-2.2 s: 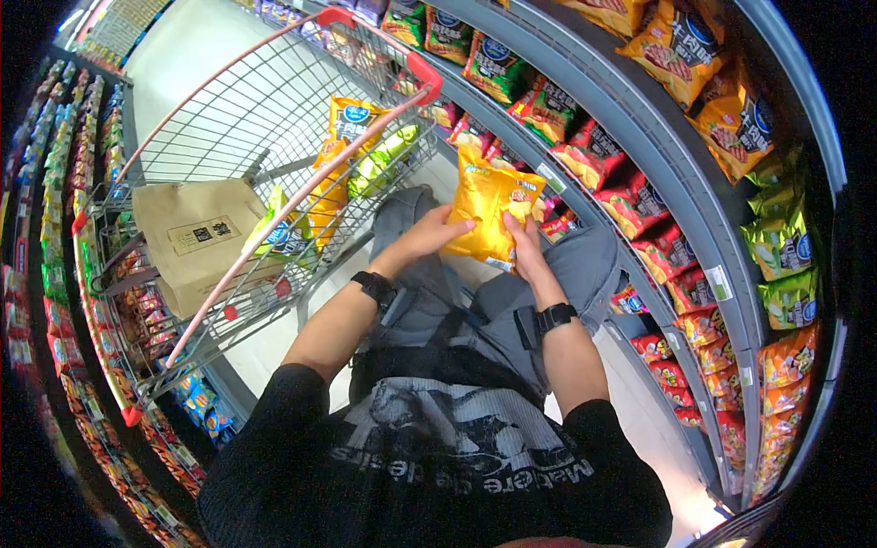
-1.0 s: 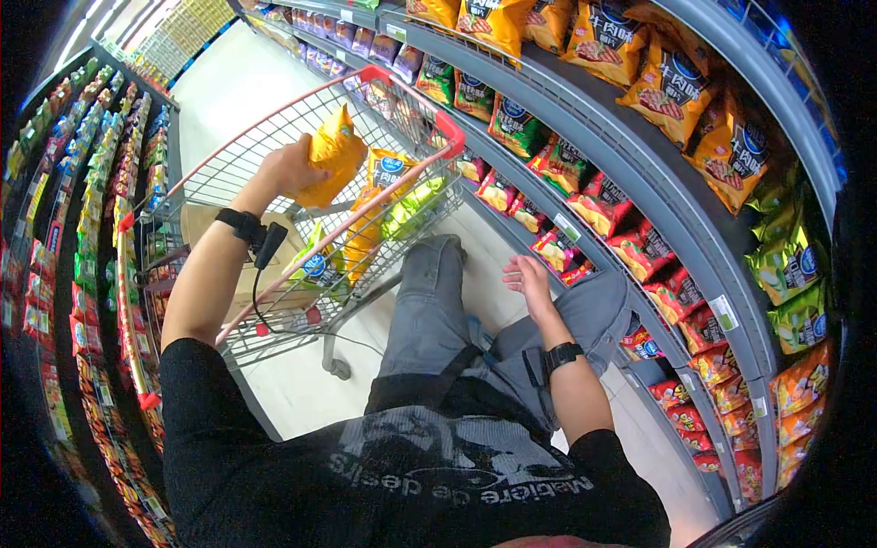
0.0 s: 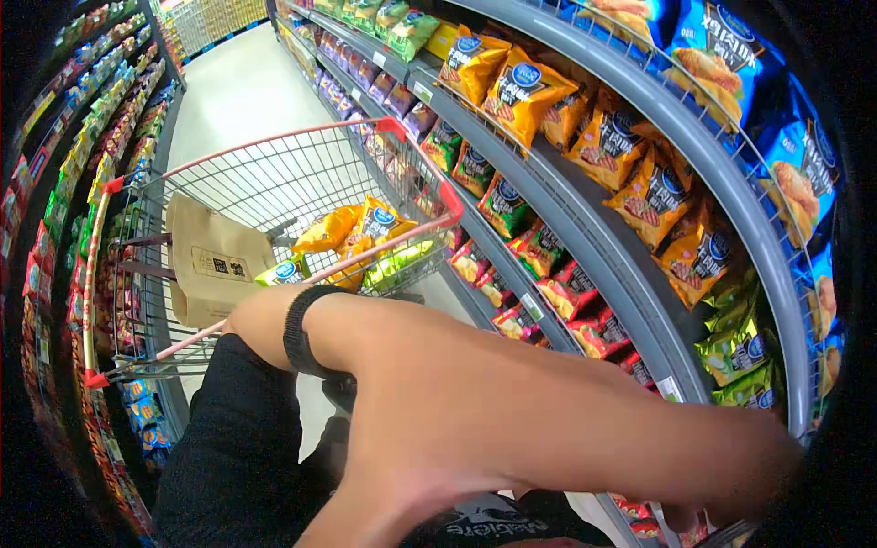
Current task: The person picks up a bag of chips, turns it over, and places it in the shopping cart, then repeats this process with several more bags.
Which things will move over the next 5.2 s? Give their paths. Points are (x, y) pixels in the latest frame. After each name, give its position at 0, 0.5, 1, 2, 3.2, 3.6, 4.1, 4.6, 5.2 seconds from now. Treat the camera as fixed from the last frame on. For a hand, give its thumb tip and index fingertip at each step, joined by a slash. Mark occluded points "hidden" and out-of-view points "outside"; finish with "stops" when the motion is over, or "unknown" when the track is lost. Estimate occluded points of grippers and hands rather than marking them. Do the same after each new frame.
yellow-orange chip bag: (525, 93) (525, 93) (525, 93) (530, 91) (479, 320) (482, 321) (463, 329) (466, 333) (472, 330)
left hand: (315, 534)/(698, 483) outside/(692, 508) (551, 126)/(529, 109) (518, 101)/(504, 108) (477, 349)/(471, 345) (465, 339)/(466, 339) (456, 327)/(459, 320) (452, 321)/(456, 326) (456, 334)/(456, 319)

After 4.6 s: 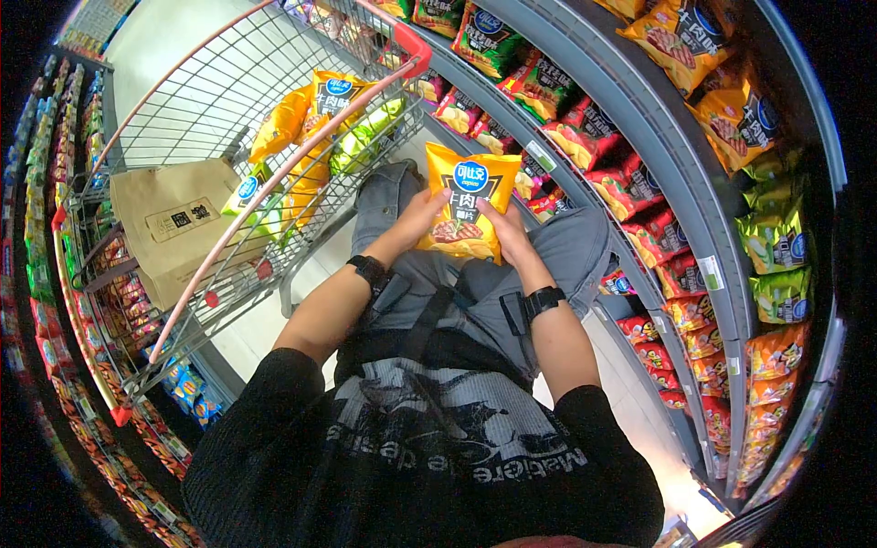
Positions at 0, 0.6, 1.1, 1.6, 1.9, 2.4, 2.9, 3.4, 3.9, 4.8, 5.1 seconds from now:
yellow-orange chip bag: (467, 203) (475, 198) (459, 203) (470, 203) (464, 201) (469, 205) (500, 192) (495, 194) stops
left hand: (448, 191)/(455, 194) (456, 205)/(453, 186) (441, 185)/(460, 193) (459, 199)/(457, 188) (451, 191)/(456, 185) (454, 192)/(460, 188) (451, 191)/(459, 195) (455, 205)/(459, 189) (453, 209)/(458, 187) (452, 208)/(458, 189) (465, 208)/(469, 214)
right hand: (479, 202)/(478, 193) (482, 199)/(490, 186) (487, 196)/(485, 188) (483, 198)/(489, 188) (490, 194)/(487, 189) (486, 197)/(481, 191) (520, 184)/(510, 180) stops

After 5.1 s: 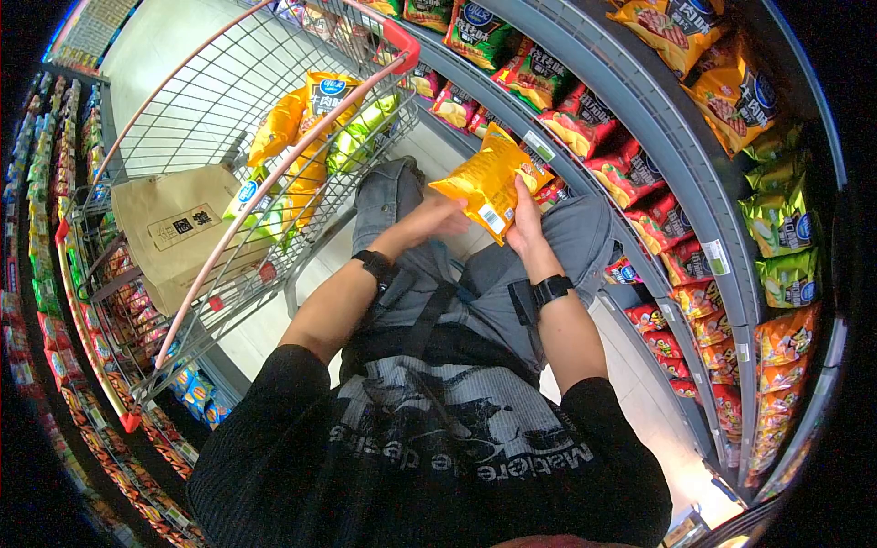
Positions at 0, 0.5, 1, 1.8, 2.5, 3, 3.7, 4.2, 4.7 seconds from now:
yellow-orange chip bag: (491, 182) (480, 185) (478, 189) (482, 156) (260, 39) (269, 204) (250, 233) stops
left hand: (463, 201)/(469, 207) (471, 219)/(480, 222) (471, 223)/(479, 223) (426, 172)/(403, 93) (218, 77)/(193, 25) (257, 165)/(244, 121) (265, 190)/(264, 181) (264, 189)/(262, 178) (273, 187)/(270, 173)
right hand: (518, 177)/(505, 174) (510, 178)/(493, 178) (507, 180)/(488, 181) (501, 178)/(504, 153) (482, 134)/(474, 104) (457, 143)/(447, 126) outside outside outside

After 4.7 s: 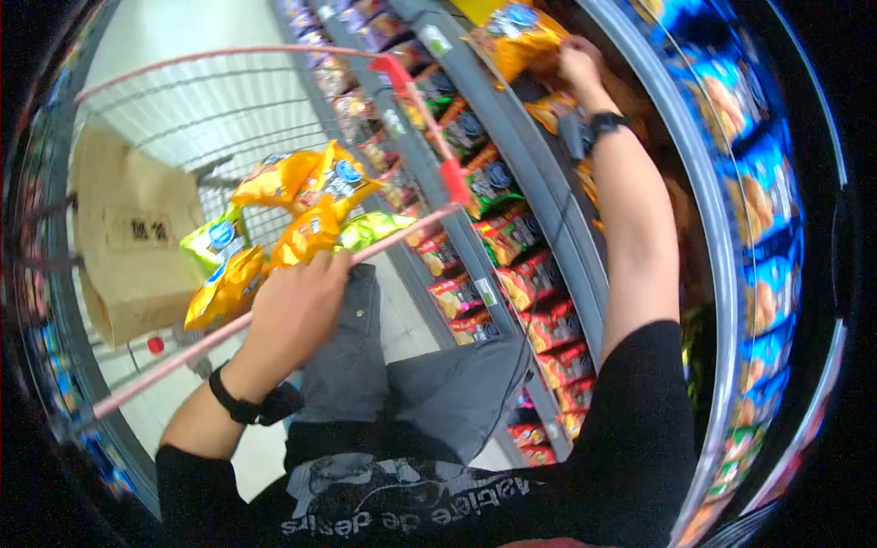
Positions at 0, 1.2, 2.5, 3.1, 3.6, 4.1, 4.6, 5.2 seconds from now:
yellow-orange chip bag: (521, 40) (509, 332) (449, 369) (437, 352) (477, 350) (466, 347) (471, 352) (471, 357)
left hand: (336, 283)/(335, 265) (434, 357)/(456, 309) (459, 366)/(455, 334) (445, 354)/(443, 324) (477, 368)/(472, 325) (479, 378)/(471, 327) (468, 371)/(464, 330) (471, 386)/(464, 333)
right hand: (561, 38)/(560, 41) (577, 334)/(574, 328) (479, 377)/(473, 358) (476, 380)/(482, 348) (500, 374)/(503, 350) (508, 381)/(505, 353) (485, 377)/(497, 348) (481, 391)/(493, 355)

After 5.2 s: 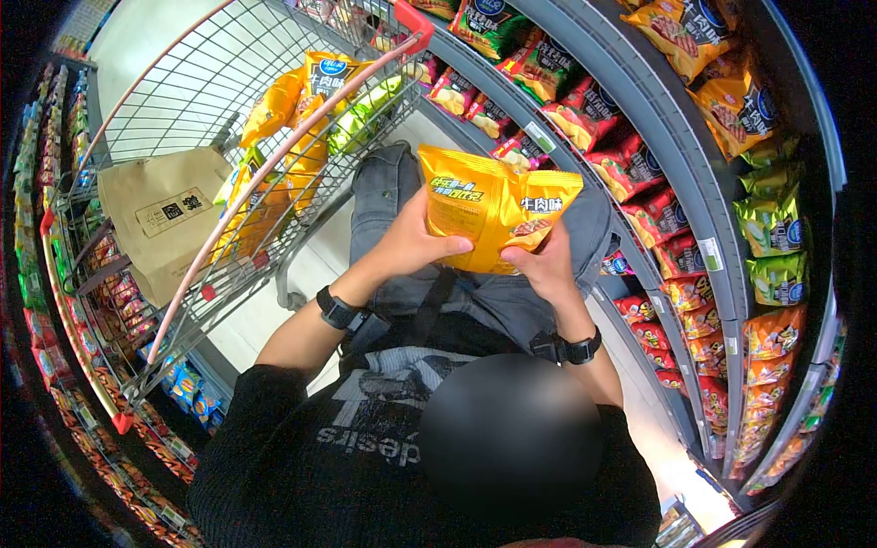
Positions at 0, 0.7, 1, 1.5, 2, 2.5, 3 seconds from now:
yellow-orange chip bag: (493, 210) (482, 222) (481, 223) (503, 201) (483, 233) (467, 251) (434, 256)
left hand: (475, 246)/(465, 179) (467, 198)/(473, 191) (463, 195)/(474, 195) (462, 210)/(460, 181) (452, 204)/(467, 186) (441, 199)/(456, 202) (411, 250)/(411, 220)
right hand: (501, 252)/(519, 202) (517, 213)/(502, 202) (517, 212)/(498, 206) (521, 209)/(527, 186) (523, 213)/(522, 184) (514, 208)/(493, 210) (474, 245)/(466, 231)

